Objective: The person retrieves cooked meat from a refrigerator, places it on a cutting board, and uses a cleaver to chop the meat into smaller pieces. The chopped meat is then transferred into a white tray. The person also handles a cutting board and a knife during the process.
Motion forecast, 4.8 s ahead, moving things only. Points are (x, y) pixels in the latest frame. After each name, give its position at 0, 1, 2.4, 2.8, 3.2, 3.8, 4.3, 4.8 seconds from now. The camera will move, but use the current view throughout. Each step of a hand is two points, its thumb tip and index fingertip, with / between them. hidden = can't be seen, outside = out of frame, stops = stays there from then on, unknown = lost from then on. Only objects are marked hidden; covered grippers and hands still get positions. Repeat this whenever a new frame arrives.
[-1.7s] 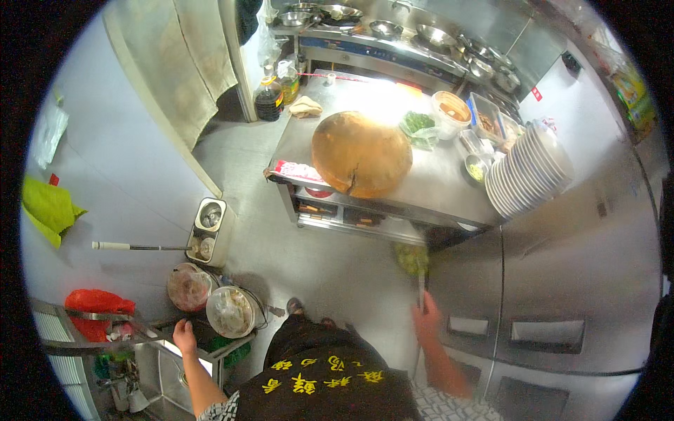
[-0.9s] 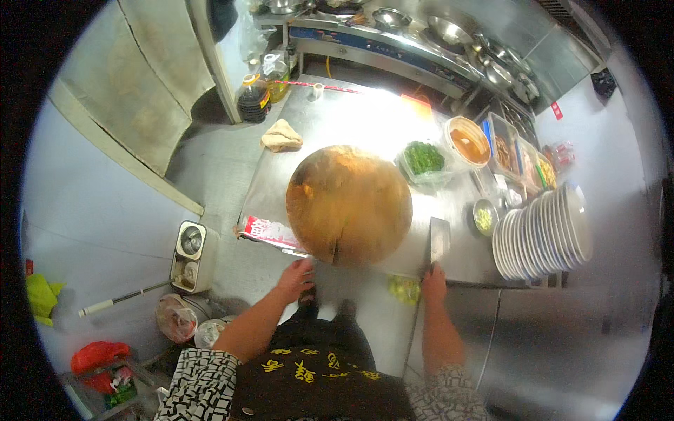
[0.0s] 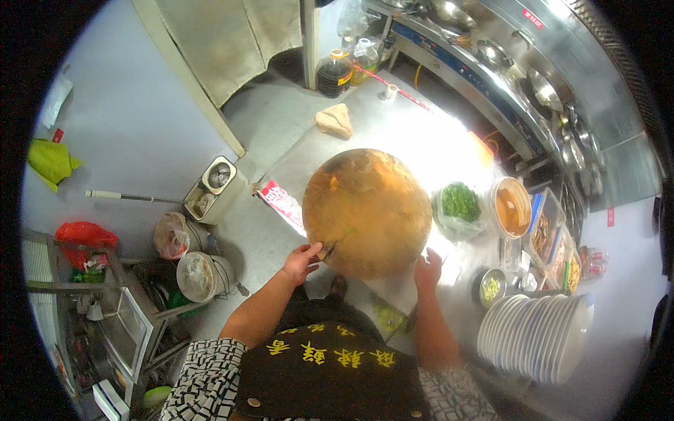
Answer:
round wooden cutting board: (366, 213) (358, 216) (136, 354) (125, 336) (123, 320) stops
left hand: (318, 245)/(317, 249) (326, 239)/(323, 239) (137, 385)/(142, 379) (126, 361)/(131, 355) (132, 341)/(136, 338) (98, 296)/(99, 292) (101, 284)/(102, 281) (103, 282)/(104, 278)
right hand: (422, 257)/(429, 248) (439, 227)/(420, 228) (157, 322)/(161, 318) (133, 312)/(139, 309) (123, 307)/(131, 301) stops

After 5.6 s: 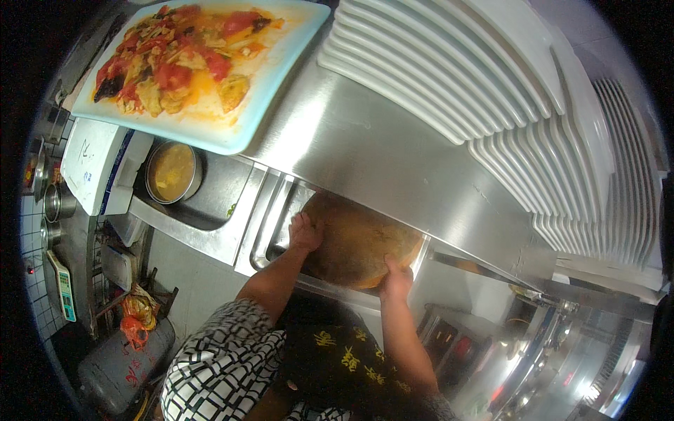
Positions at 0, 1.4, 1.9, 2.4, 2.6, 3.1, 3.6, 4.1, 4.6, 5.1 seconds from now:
round wooden cutting board: (358, 242) (357, 241) (356, 248) (356, 246) (357, 245) (365, 241) (379, 253) (378, 254) (378, 251) (372, 243)
left hand: (328, 223)/(320, 213) (409, 198)/(407, 186) (373, 220)/(369, 204) (350, 159)/(343, 143) (331, 181)/(321, 166) (311, 228)/(309, 236) (330, 240)/(321, 247) (329, 240)/(324, 246) (329, 236)/(330, 245) (328, 232)/(326, 241)
right hand: (388, 256)/(397, 254) (392, 262)/(395, 263) (393, 262)/(395, 261) (391, 262)/(395, 261) (388, 262)/(394, 262) (398, 262)/(407, 260) (418, 279)/(421, 276) (415, 281)/(419, 279) (414, 271)/(416, 270) (408, 255)/(409, 259)

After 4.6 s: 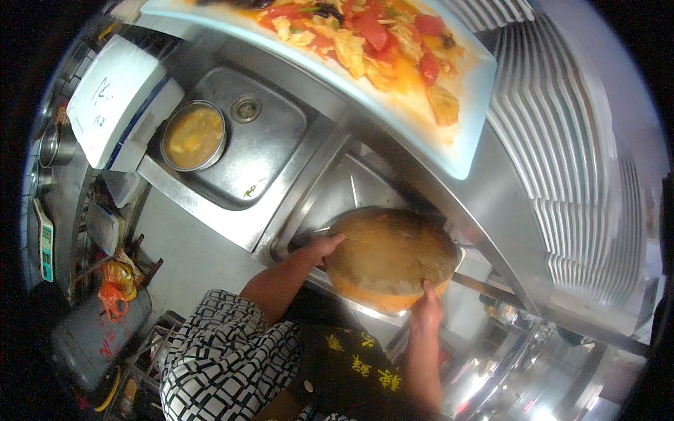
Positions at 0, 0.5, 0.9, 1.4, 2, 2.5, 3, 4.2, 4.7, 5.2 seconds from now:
round wooden cutting board: (391, 259) (386, 250) (386, 246) (386, 237) (394, 231) stops
small green vegetable scrap: (251, 191) (251, 191) (251, 191) (251, 191) (253, 177) (255, 166) (366, 300) hidden hidden hidden
left hand: (343, 235)/(340, 244) (343, 232)/(336, 240) (342, 231)/(328, 232) (340, 240)/(334, 238) (264, 182)/(263, 185) (250, 163)/(250, 160) (369, 306)/(370, 305) (424, 397)/(421, 398) (428, 412)/(432, 413) (449, 391)/(455, 387)
right hand: (428, 283)/(427, 282) (425, 268)/(422, 271) (419, 268)/(419, 271) (413, 247)/(428, 244) (433, 269)/(438, 265) (403, 293)/(404, 289) (372, 316)/(373, 308) (426, 399)/(422, 394) (426, 407)/(431, 405) outside

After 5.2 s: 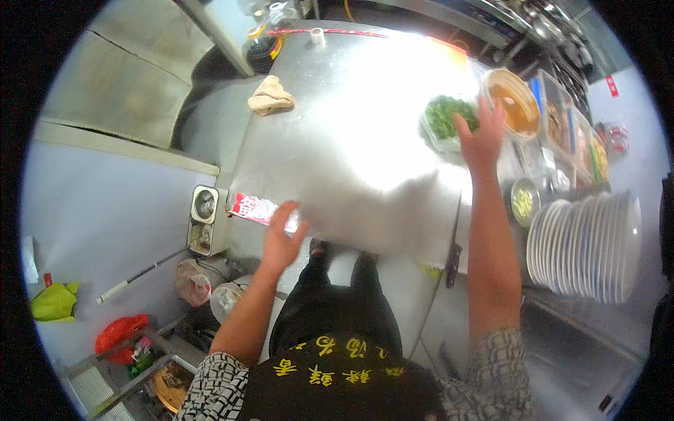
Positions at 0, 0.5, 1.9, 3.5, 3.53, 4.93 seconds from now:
steel cleaver with dark handle: (459, 230) (459, 230) (459, 230) (459, 230) (459, 230) (473, 235)
beige wiping cloth: (271, 97) (304, 81) (257, 173) (381, 164) (384, 180) (220, 268)
left hand: (305, 225)/(296, 205) (318, 88)/(303, 77) (271, 160)/(248, 153) (386, 178)/(395, 166) (384, 194)/(395, 181) (229, 257)/(228, 252)
right hand: (463, 116)/(483, 100) (390, 284)/(394, 278) (369, 292)/(371, 290) (384, 295)/(389, 294) (397, 291)/(404, 289) (466, 266)/(474, 260)

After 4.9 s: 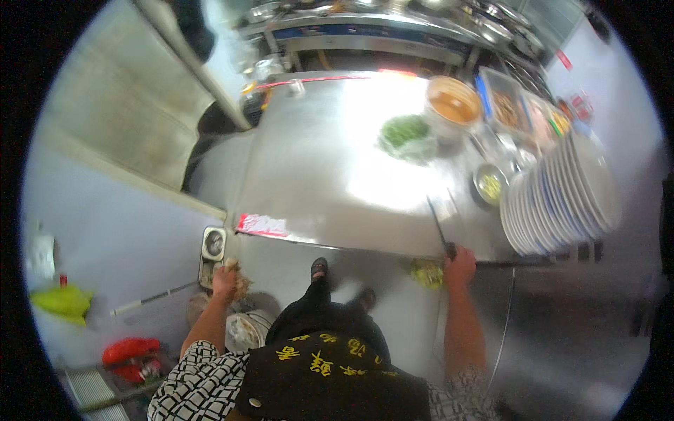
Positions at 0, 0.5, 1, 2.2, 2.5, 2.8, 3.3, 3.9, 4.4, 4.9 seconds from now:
beige wiping cloth: (230, 281) (285, 248) (257, 198) (319, 109) stops
clear plastic bag of chopped greens: (408, 137) (408, 137) (408, 137) (402, 152) (407, 178) (389, 162) (338, 174) (340, 172) (339, 181) (326, 166)
left hand: (237, 271)/(237, 268) (258, 247)/(281, 253) (192, 235)/(208, 231) (380, 139)/(367, 137) (400, 157)/(396, 157) (347, 150)/(353, 153) (303, 173)/(309, 176) (316, 176)/(318, 173) (310, 186)/(308, 185) (312, 154)/(321, 157)
right hand: (451, 258)/(457, 250) (282, 243)/(265, 243) (236, 188)/(242, 187) (416, 192)/(417, 189) (414, 202)/(416, 206) (421, 193)/(420, 195) (376, 179)/(378, 179) (352, 185)/(354, 178) (356, 205)/(362, 202) (335, 174)/(332, 173)

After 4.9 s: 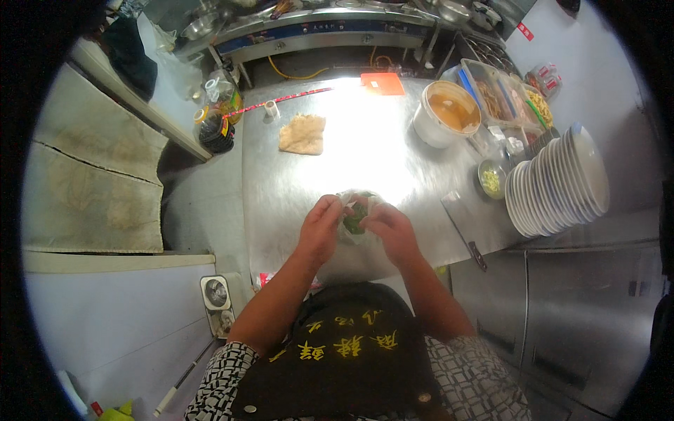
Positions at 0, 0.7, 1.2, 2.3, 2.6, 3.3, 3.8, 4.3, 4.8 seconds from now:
clear plastic bag of chopped greens: (356, 215) (245, 261) (173, 303) (135, 201) (125, 143) (119, 147) (87, 168) (92, 217) (91, 226)
beige door curtain: (97, 168) (97, 168) (97, 168) (97, 168) (97, 168) (81, 240) (60, 204) hidden hidden
glass refrigerator door: hidden hidden hidden hidden hidden (77, 151) (77, 151) (77, 151) (72, 136)
left hand: (338, 205)/(347, 206) (273, 263)/(261, 245) (197, 312)/(192, 316) (151, 200)/(154, 197) (152, 178)/(155, 181) (62, 243)/(58, 249) (102, 184)/(100, 186) (88, 227)/(90, 232) (90, 233)/(93, 238)
right hand: (370, 223)/(367, 222) (273, 255)/(270, 242) (203, 241)/(196, 236) (159, 191)/(156, 186) (147, 160)/(148, 155) (128, 162)/(127, 162) (85, 174)/(83, 175) (76, 181)/(75, 183) (76, 178)/(77, 178)

